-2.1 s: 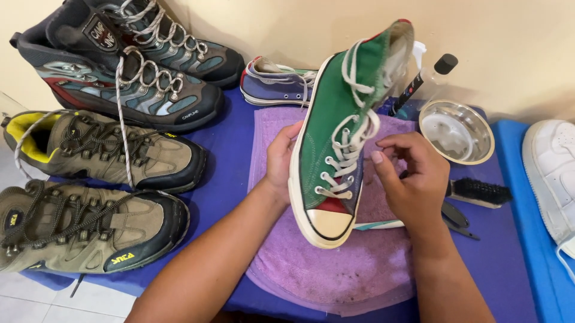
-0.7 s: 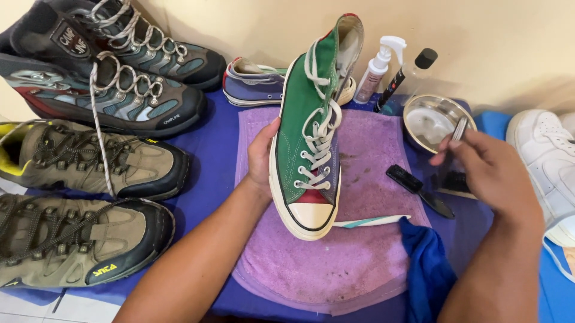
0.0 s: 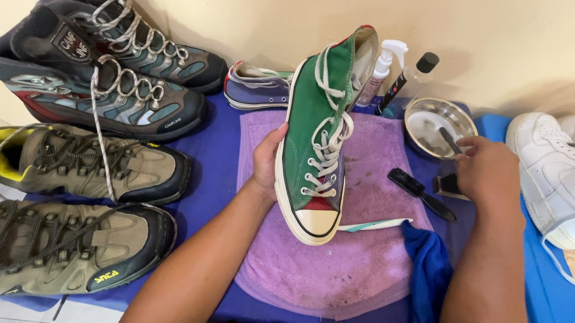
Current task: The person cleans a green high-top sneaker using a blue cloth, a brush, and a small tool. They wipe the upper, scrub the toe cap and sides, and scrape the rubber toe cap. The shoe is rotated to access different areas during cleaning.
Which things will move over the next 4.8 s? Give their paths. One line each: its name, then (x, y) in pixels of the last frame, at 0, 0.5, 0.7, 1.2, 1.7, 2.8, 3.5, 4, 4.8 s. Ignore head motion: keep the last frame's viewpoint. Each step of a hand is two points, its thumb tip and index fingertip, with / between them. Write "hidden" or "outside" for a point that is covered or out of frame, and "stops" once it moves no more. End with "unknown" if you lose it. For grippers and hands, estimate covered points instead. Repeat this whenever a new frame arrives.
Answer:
green high-top sneaker: (322, 139) (323, 140) (324, 140) (321, 138) (322, 136) (324, 139) (328, 139) (325, 147) (313, 158)
slim dark gray toothbrush: (455, 146) (454, 130) (465, 123) (474, 120) (463, 129) (457, 126) (464, 124) (479, 122) (472, 124)
left hand: (287, 127)/(320, 127) (289, 126)/(321, 127) (290, 125)/(322, 127) (289, 124)/(320, 125) (290, 123)/(322, 123) (292, 124)/(322, 126) (296, 125)/(325, 129) (307, 129)/(315, 121) (298, 131)/(297, 124)
right hand: (464, 156)/(461, 143) (451, 143)/(455, 129) (463, 138)/(469, 130) (468, 138)/(477, 117) (451, 144)/(460, 117) (456, 126)/(448, 122) (463, 126)/(454, 121) (481, 122)/(474, 114) (474, 124)/(467, 120)

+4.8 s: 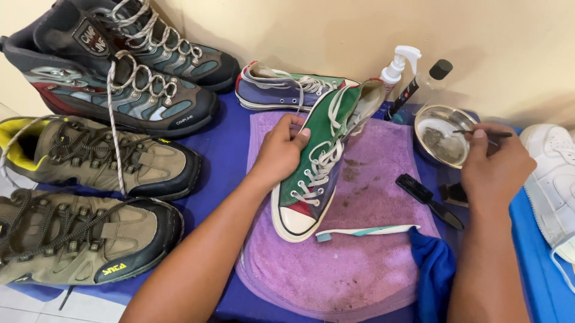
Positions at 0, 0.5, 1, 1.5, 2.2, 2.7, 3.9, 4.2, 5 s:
slim dark gray toothbrush: (482, 133) (481, 135) (477, 138) (477, 138) (501, 144) (511, 150) (407, 159) (364, 171) (373, 172)
left hand: (308, 133)/(306, 126) (311, 139)/(309, 148) (322, 170)/(312, 176) (319, 197)/(313, 197) (318, 193)/(316, 194) (310, 194)/(317, 196) (320, 203)/(314, 193) (313, 203)/(314, 192) (309, 202)/(312, 195)
right hand: (485, 133)/(478, 129) (480, 133)/(476, 131) (477, 139)/(467, 136) (473, 140)/(464, 134) (495, 133)/(493, 129) (487, 139)/(497, 140) (391, 168)/(390, 164) (347, 181)/(342, 177) (349, 184)/(347, 178)

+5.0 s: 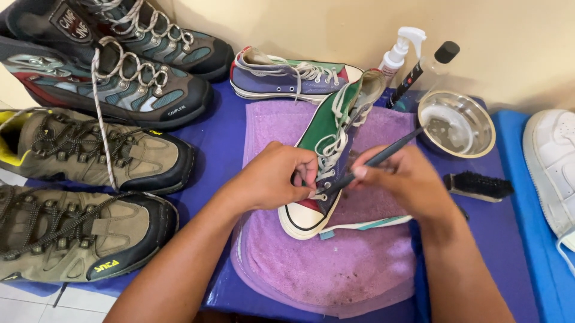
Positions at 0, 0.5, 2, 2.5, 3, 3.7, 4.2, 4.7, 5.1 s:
slim dark gray toothbrush: (374, 161) (368, 160) (355, 165) (360, 158) (361, 159) (354, 167) (365, 155) (363, 159) (371, 157)
right hand: (348, 174)/(346, 167) (343, 174)/(341, 167) (339, 171)/(336, 172) (340, 173)/(335, 171) (344, 169)/(340, 167) (341, 172)/(337, 171) (344, 167)/(340, 167) stops

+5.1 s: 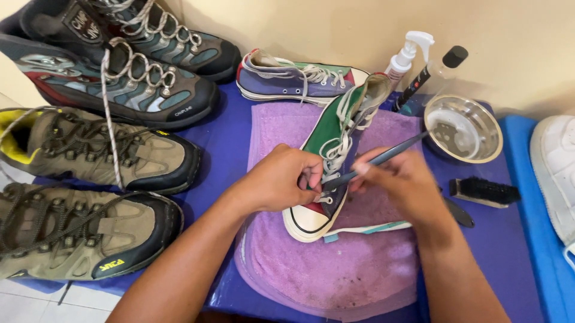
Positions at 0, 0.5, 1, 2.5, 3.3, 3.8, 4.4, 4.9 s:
slim dark gray toothbrush: (376, 161) (363, 162) (396, 153) (493, 140) (506, 136) (382, 166) (381, 170) (363, 171)
right hand: (350, 172)/(347, 170) (349, 169)/(346, 168) (373, 161)/(366, 161) (484, 127)/(472, 132) (499, 118)/(490, 125) (350, 178)/(349, 178) (347, 181)/(349, 183) (342, 177)/(343, 181)

